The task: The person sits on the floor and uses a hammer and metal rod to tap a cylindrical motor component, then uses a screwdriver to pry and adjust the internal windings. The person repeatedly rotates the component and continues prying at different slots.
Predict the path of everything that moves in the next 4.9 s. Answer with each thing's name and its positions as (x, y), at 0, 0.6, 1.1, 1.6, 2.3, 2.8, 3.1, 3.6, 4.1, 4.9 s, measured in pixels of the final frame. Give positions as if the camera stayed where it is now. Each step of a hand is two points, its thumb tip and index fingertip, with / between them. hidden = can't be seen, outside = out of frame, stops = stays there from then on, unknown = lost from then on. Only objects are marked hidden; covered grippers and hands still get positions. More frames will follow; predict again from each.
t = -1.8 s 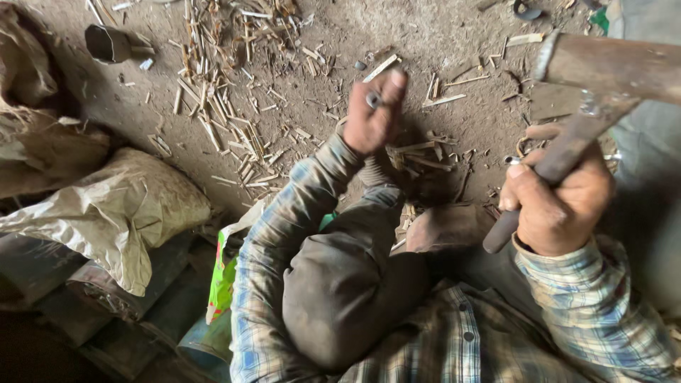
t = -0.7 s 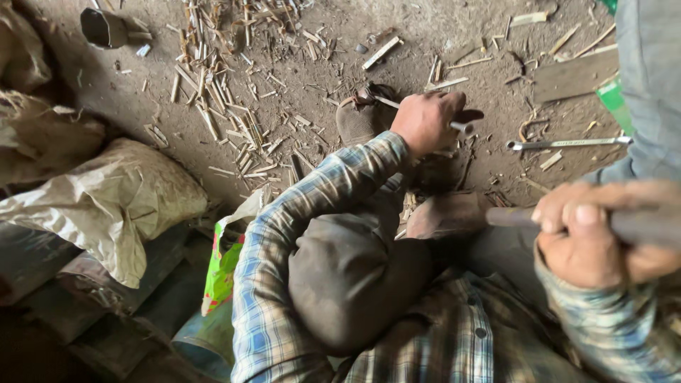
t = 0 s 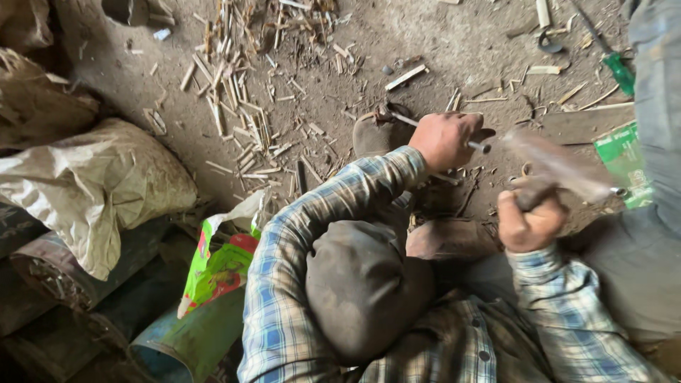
metal hammer: (548, 176) (622, 252) (533, 204) (537, 164) (561, 142) (551, 126) (539, 127) (600, 146) (550, 139) (607, 157)
long metal rod: (438, 131) (444, 136) (437, 138) (424, 156) (357, 62) (395, 80) (422, 95) (446, 142) (449, 125) (449, 119)
left hand: (486, 144)/(471, 133) (472, 160)/(472, 142) (470, 157)/(471, 146) (446, 175)/(436, 173) (349, 38)/(360, 66) (419, 65)/(403, 88) (441, 76)/(431, 94) (475, 152)/(470, 137) (479, 121)/(471, 118) (473, 116)/(472, 108)
right hand: (514, 187)/(514, 198) (555, 232)/(572, 229) (510, 201)/(518, 188) (500, 187)/(504, 178) (495, 195)/(509, 180) (490, 188)/(503, 180) (487, 186)/(498, 165) (550, 179)/(540, 194) (527, 179)/(532, 178) (557, 179)/(562, 182)

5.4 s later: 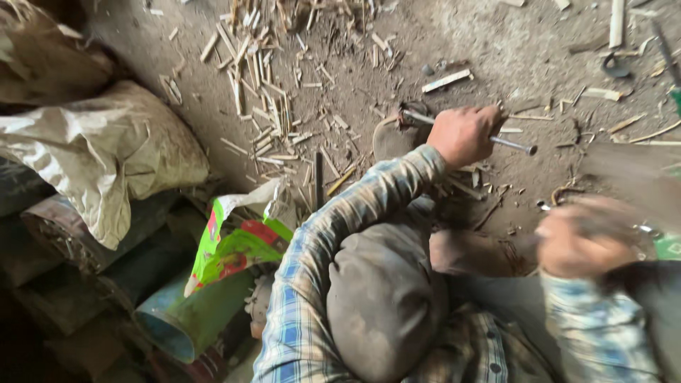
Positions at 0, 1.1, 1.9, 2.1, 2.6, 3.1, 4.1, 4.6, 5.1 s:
metal hammer: (628, 191) (516, 126) (521, 146) stops
long metal rod: (468, 132) (383, 98) (388, 86) (410, 94) (366, 67) (372, 104) stops
cylindrical motor stator with copper windings: (413, 116) (413, 116) (413, 116) (413, 116) (413, 116) (433, 123) outside outside outside
left hand: (487, 123)/(488, 118) (395, 100)/(384, 101) (400, 96)/(392, 97) (416, 98)/(412, 98) (385, 63)/(364, 39) (432, 142)/(429, 91) outside unknown
right hand: (555, 210)/(559, 196) (517, 175)/(525, 139) (502, 173)/(509, 142) (501, 169)/(508, 140) (492, 167)/(503, 139) (476, 172)/(483, 141) outside unknown

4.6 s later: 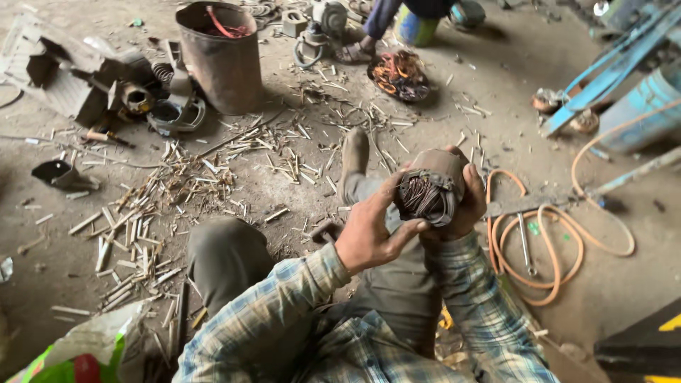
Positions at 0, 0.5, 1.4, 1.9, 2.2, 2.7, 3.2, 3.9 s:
cylindrical motor stator with copper windings: (431, 189) (411, 176) (388, 197) (394, 190) (394, 189) (398, 191) (395, 186) (389, 188)
left hand: (425, 228)/(403, 163) (405, 206)/(376, 160) (382, 210)/(362, 191) (387, 206)/(361, 184) (381, 206)/(360, 181) (377, 200)/(371, 185) (378, 202)/(369, 178) (382, 198)/(371, 182)
right hand: (476, 165)/(450, 145) (437, 138)/(406, 150) (409, 171)/(398, 174) (415, 162)/(392, 173) (420, 163)/(393, 170) (418, 162)/(394, 173) (416, 159)/(392, 167) (408, 157)/(387, 165)

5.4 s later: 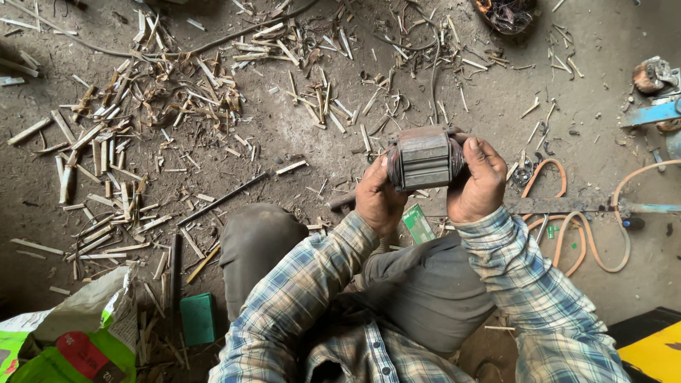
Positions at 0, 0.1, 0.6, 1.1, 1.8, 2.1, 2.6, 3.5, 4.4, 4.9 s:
cylindrical motor stator with copper windings: (426, 160) (429, 159) (444, 164) (432, 168) (419, 196) (423, 205) (418, 210) (401, 189) (419, 181) (416, 180)
left hand: (386, 161)/(403, 146) (387, 163)/(405, 144) (422, 180)/(418, 142) (384, 167)/(413, 138) (368, 153)/(418, 159) (370, 151)/(433, 168) (372, 148)/(437, 176) (364, 155)/(418, 161) (366, 155)/(418, 151) (364, 159)/(415, 151)
right hand: (475, 140)/(461, 137) (475, 143)/(464, 139) (487, 143)/(475, 137) (476, 155)/(470, 145) (463, 200)/(469, 169) (465, 219)/(478, 180) (457, 232)/(482, 194) (468, 168)/(469, 133) (468, 145)/(464, 125) (462, 139)/(449, 127)

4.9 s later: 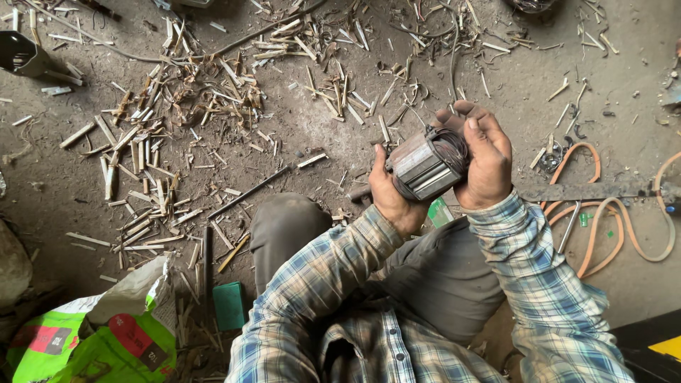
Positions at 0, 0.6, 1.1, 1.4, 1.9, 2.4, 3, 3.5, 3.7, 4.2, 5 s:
cylindrical motor stator with copper windings: (428, 164) (427, 164) (430, 165) (432, 169) (432, 177) (428, 172) (408, 169) (429, 180) (430, 174) (452, 191) (429, 209)
left hand: (375, 145)/(427, 136) (377, 150)/(426, 141) (381, 138)/(430, 134) (377, 132)/(433, 134) (378, 137)/(429, 141) (397, 132)/(435, 142) (376, 138)/(434, 140) (397, 153)/(407, 114) (384, 151)/(400, 110) (405, 215)/(398, 128) (354, 188)/(426, 143)
right hand: (472, 118)/(460, 107) (465, 115)/(443, 115) (472, 139)/(461, 117) (470, 177)/(489, 141) (461, 183)/(468, 165) (453, 169)/(492, 126) (496, 138)/(490, 115) (458, 161)/(454, 134) (459, 154)/(443, 132) (485, 235)/(505, 139) (435, 271)/(470, 173)

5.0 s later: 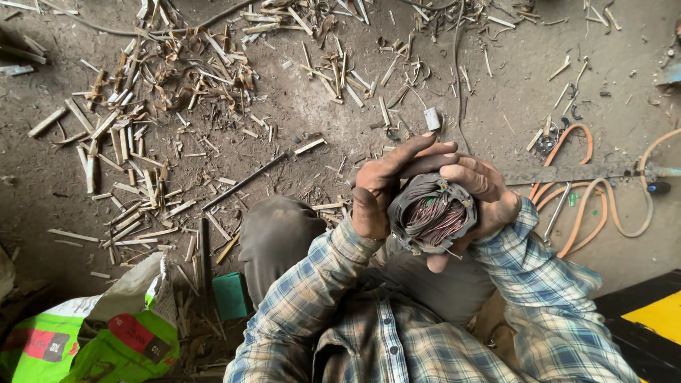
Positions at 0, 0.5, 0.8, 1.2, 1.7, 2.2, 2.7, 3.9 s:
cylindrical motor stator with copper windings: (432, 214) (431, 225) (426, 216) (414, 203) (422, 200) (417, 168) (345, 131) (374, 192)
green-handled screwdriver: (436, 149) (436, 149) (436, 149) (436, 149) (436, 149) (436, 149) (436, 149) (427, 160)
left hand: (351, 194)/(430, 136) (374, 232)/(429, 144) (371, 238)/(415, 158) (352, 215)/(388, 156) (348, 202)/(386, 146) (383, 160)/(389, 119) (303, 140)/(320, 111) (319, 180)/(381, 156)
right hand: (435, 274)/(482, 181) (475, 243)/(483, 175) (502, 180)/(443, 146) (401, 223)/(475, 163) (407, 216)/(480, 156) (423, 210)/(480, 106) (476, 158)/(488, 129) (432, 168)/(428, 157)

